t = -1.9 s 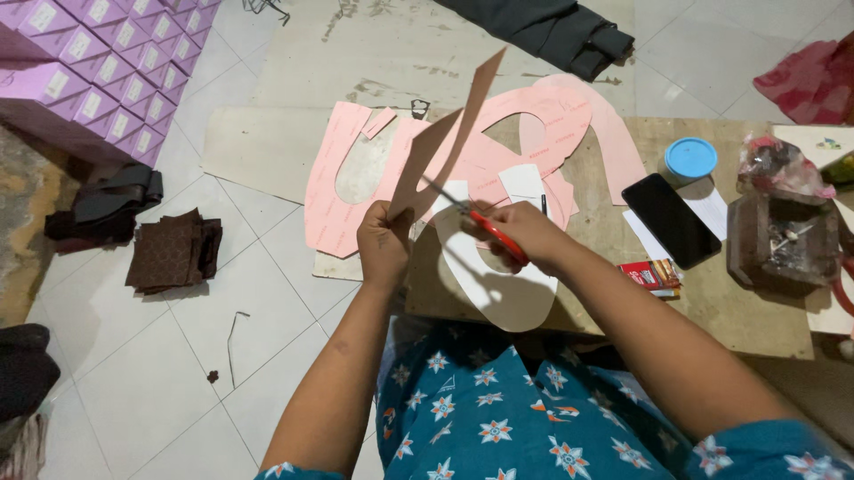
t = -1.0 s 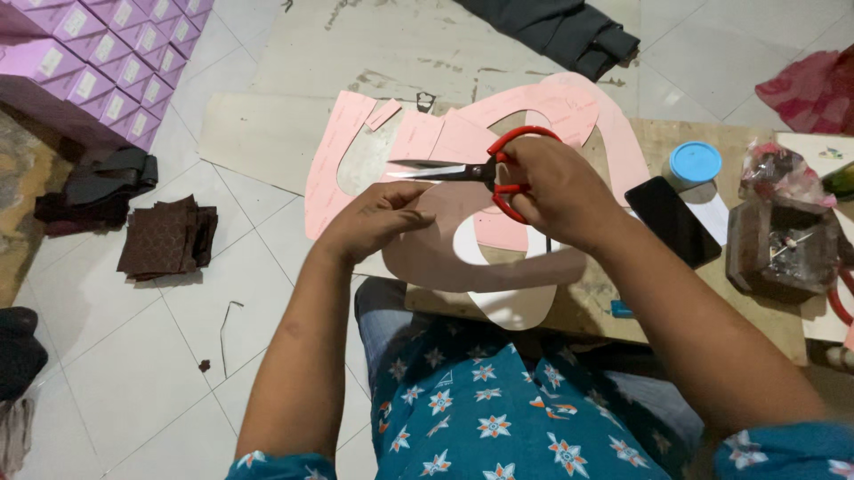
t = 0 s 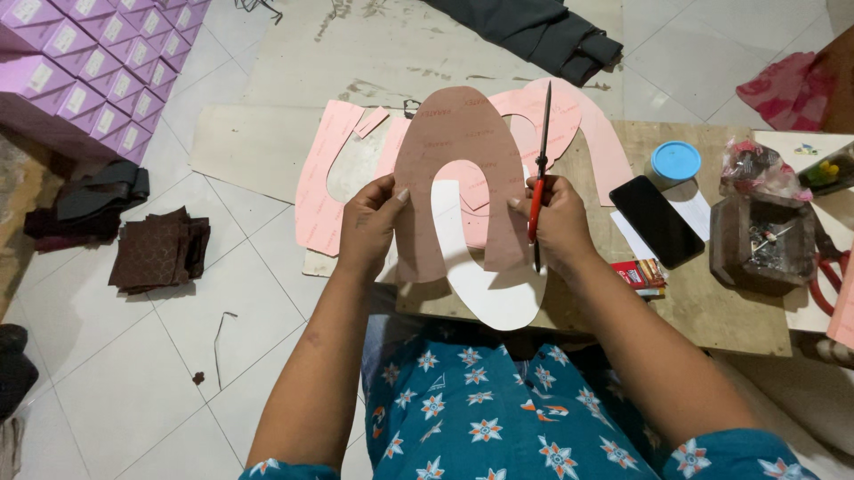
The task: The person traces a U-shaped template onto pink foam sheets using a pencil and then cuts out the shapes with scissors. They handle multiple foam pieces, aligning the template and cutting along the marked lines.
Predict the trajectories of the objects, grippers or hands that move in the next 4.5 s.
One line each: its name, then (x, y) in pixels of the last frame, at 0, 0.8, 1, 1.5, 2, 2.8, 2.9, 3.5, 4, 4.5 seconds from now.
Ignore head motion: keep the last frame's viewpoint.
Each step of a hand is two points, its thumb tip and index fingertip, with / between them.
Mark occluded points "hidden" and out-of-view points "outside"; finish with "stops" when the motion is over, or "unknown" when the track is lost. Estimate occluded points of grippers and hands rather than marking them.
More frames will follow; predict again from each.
red-handled scissors: (540, 171) (534, 173) (536, 172) (561, 135) (532, 154) (543, 140) (543, 140) (537, 149) (532, 171) (506, 208)
peach-pink U-shaped foam cutout: (459, 128) (453, 137) (454, 134) (465, 88) (431, 179) (461, 185) (461, 185) (458, 191) (442, 188) (424, 193)
left hand: (404, 192)/(406, 177) (400, 197)/(405, 183) (402, 195)/(405, 181) (396, 165)/(400, 153) (416, 170)/(409, 143) (453, 195)/(459, 184) (453, 196)/(459, 185) (455, 203)/(457, 192) (433, 185)/(424, 167) (416, 180)/(411, 166)
right hand: (510, 197)/(527, 178) (509, 205)/(524, 187) (510, 203)/(526, 184) (528, 175)/(547, 153) (555, 185)/(555, 149) (514, 178)/(534, 156) (514, 179)/(535, 158) (510, 185)/(530, 163) (510, 204)/(525, 186) (498, 239)/(519, 221)

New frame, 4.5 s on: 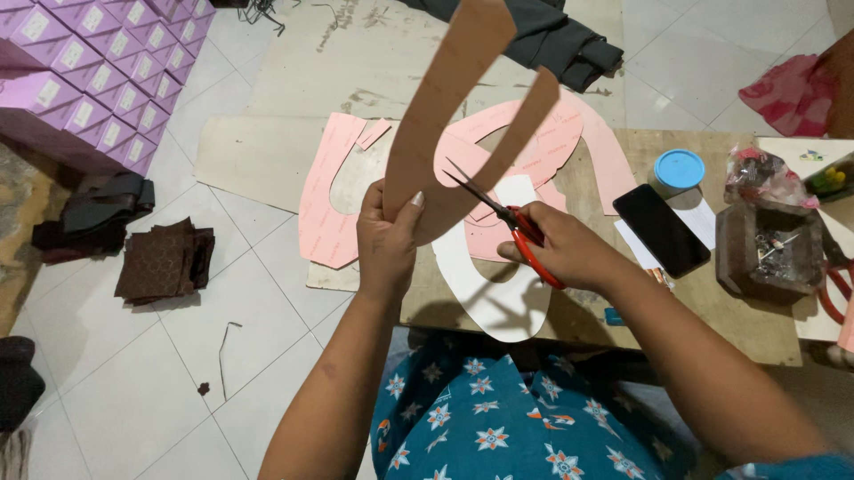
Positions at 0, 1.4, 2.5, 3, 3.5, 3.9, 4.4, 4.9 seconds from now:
red-handled scissors: (508, 220) (541, 267) (553, 278) (548, 275) (541, 275) (535, 270) (530, 269) (521, 267)
peach-pink U-shaped foam cutout: (427, 208) (392, 199) (471, 251) (470, 251) (462, 252) (459, 253) (458, 250) (452, 251)
left hand: (419, 196)/(413, 181) (377, 201)/(356, 180) (438, 225)/(431, 195) (438, 225)/(428, 194) (433, 226)/(422, 195) (428, 227)/(418, 195) (426, 226)/(416, 197) (422, 228)/(411, 203)
right hand: (502, 252)/(522, 233) (544, 292)/(534, 278) (512, 269)/(522, 280) (513, 270)/(520, 275) (501, 267)/(513, 279) (506, 276)/(507, 270) (498, 266)/(502, 265) (493, 261)/(493, 263)

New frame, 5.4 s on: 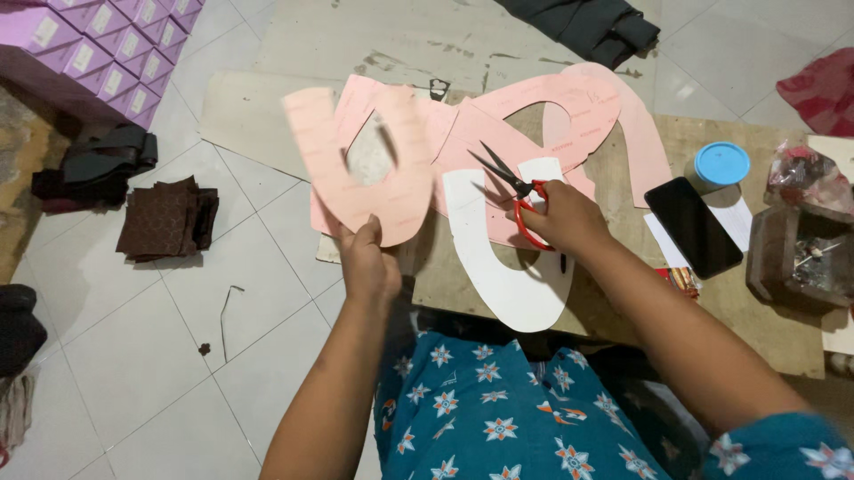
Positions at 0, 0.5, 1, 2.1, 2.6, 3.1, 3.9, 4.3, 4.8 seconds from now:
red-handled scissors: (522, 189) (514, 186) (538, 192) (611, 209) (619, 210) stops
peach-pink U-shaped foam cutout: (379, 211) (379, 218) (380, 199) (335, 205) (311, 223) (372, 236) (380, 236) stops
pink U-shaped foam cutout: (594, 103) (594, 103) (594, 103) (594, 103) (594, 103) (584, 93) (605, 75) (739, 24) (491, 244)
left hand: (376, 213)/(359, 191) (382, 242)/(362, 229) (402, 245)/(353, 217) (325, 228)/(318, 201) (311, 257)/(299, 230) (366, 271)/(370, 239) (393, 273)/(395, 243) (393, 270)/(396, 242) (454, 233)/(448, 217)
right hand: (511, 213)/(542, 204) (507, 217)/(535, 205) (531, 219)/(561, 207) (586, 226)/(614, 212) (469, 212)/(473, 183) (549, 137)/(588, 113) (614, 50)/(623, 43) (743, 43)/(757, 24) (522, 247)/(516, 228)

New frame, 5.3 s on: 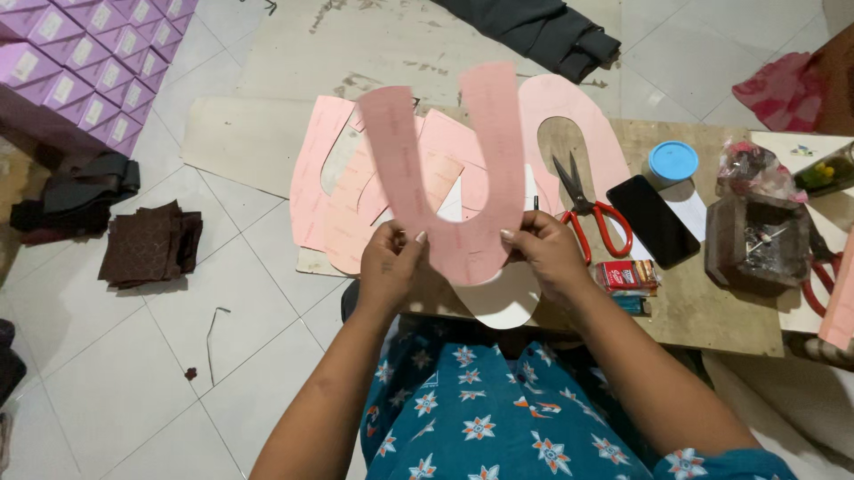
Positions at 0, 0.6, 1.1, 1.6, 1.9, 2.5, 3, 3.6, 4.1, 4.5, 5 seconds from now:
peach-pink U-shaped foam cutout: (348, 249) (371, 246) (303, 164) (291, 171) (292, 179) (299, 174) stops
pink U-shaped foam cutout: (464, 252) (471, 267) (398, 266) (383, 265) (374, 263) (344, 239) stops
pink foam sheet with traced outline: (450, 149) (450, 149) (450, 149) (450, 149) (450, 149) (465, 160) (577, 108) (407, 261) (332, 235) (324, 227) (253, 173)
white U-shaped template: (504, 304) (504, 304) (504, 304) (484, 302) (452, 297) (447, 299) (447, 299) (447, 299) (447, 299) (440, 300) (554, 175)
black pencil: (536, 204) (536, 204) (536, 204) (536, 204) (536, 204) (536, 204) (536, 204) (471, 225) (426, 240) (438, 298) (591, 221)
left hand: (419, 236)/(410, 226) (369, 245)/(324, 223) (355, 260)/(355, 247) (340, 255)/(335, 239) (355, 259)/(324, 246) (413, 265)/(382, 236) (415, 261)/(394, 235) (334, 226)/(290, 196) (248, 252)/(245, 247) (269, 260)/(242, 240) (210, 236)/(204, 225)
right hand: (509, 232)/(507, 226) (502, 255)/(505, 249) (511, 238)/(525, 222) (493, 245)/(529, 213) (476, 240)/(493, 217) (512, 205)/(546, 173) (657, 154)/(667, 148) (505, 184)/(496, 184) (446, 244)/(439, 239) (461, 328)/(443, 286) (586, 199)/(577, 180)

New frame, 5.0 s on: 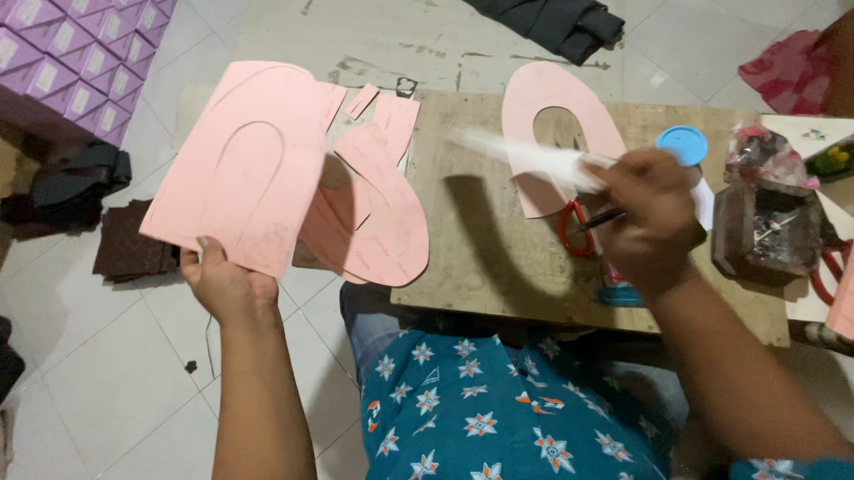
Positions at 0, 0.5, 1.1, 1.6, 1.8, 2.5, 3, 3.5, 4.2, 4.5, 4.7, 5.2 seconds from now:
pink foam sheet with traced outline: (244, 167) (426, 175) (459, 187) (447, 187) (444, 186) (425, 191) (432, 193) (434, 187) (457, 179) (421, 191) (447, 184) (453, 184)
white U-shaped template: (560, 165) (492, 232) (512, 259) (556, 216) (594, 190) (493, 241) (511, 227) (513, 218) (476, 234) (488, 219) (471, 255) (464, 258)
black pencil: (603, 217) (559, 249) (583, 201) (628, 186) (657, 189) (558, 198) (566, 176) (582, 171) (530, 194) (550, 185) (525, 197) (525, 201)
left hand: (203, 233)/(196, 221) (364, 166)/(370, 148) (339, 164)/(373, 161) (410, 211)/(416, 195) (406, 214)/(411, 198) (408, 243)/(412, 199) (407, 239)/(409, 201) (405, 237)/(408, 202) (407, 236)/(410, 202) (407, 236)/(411, 201) (407, 237)/(413, 201) (410, 231)/(413, 196)
right hand: (594, 190)/(585, 171) (550, 240)/(527, 221) (538, 211)/(540, 206) (609, 177)/(612, 181) (657, 167)/(655, 169) (536, 209)/(539, 201) (561, 190)/(563, 182) (566, 183)/(568, 171) (522, 224)/(523, 200) (536, 203)/(543, 190) (514, 221)/(517, 208) (506, 218)/(510, 208)

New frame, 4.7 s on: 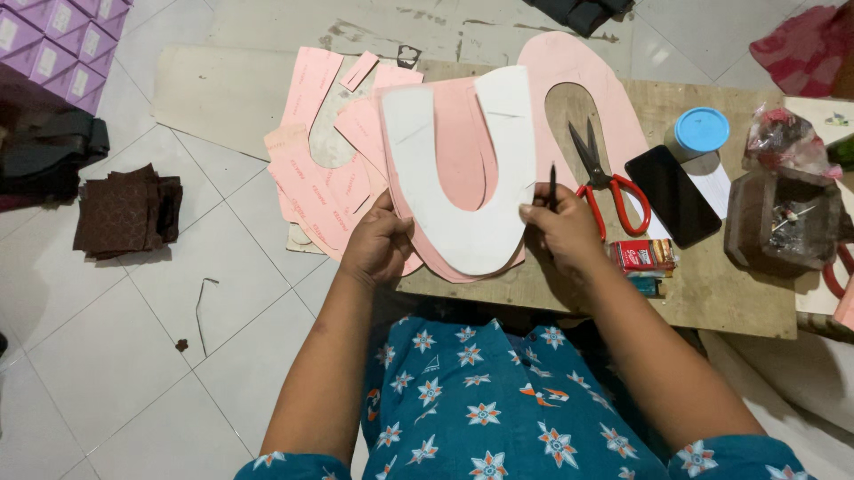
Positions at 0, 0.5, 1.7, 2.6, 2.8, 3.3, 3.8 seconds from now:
pink foam sheet with traced outline: (458, 168) (463, 168) (478, 172) stops
white U-shaped template: (475, 241) (468, 245) (483, 259) (485, 257) (481, 256) (480, 261) (477, 261)
black pencil: (552, 188) (551, 193) (575, 205) stops
left hand: (409, 222)/(415, 183) (413, 215)/(416, 178) (434, 221)/(445, 202) stops
right hand: (522, 206)/(525, 193) (514, 203)/(518, 192) (539, 213)/(539, 200) (541, 210)/(542, 210) stops

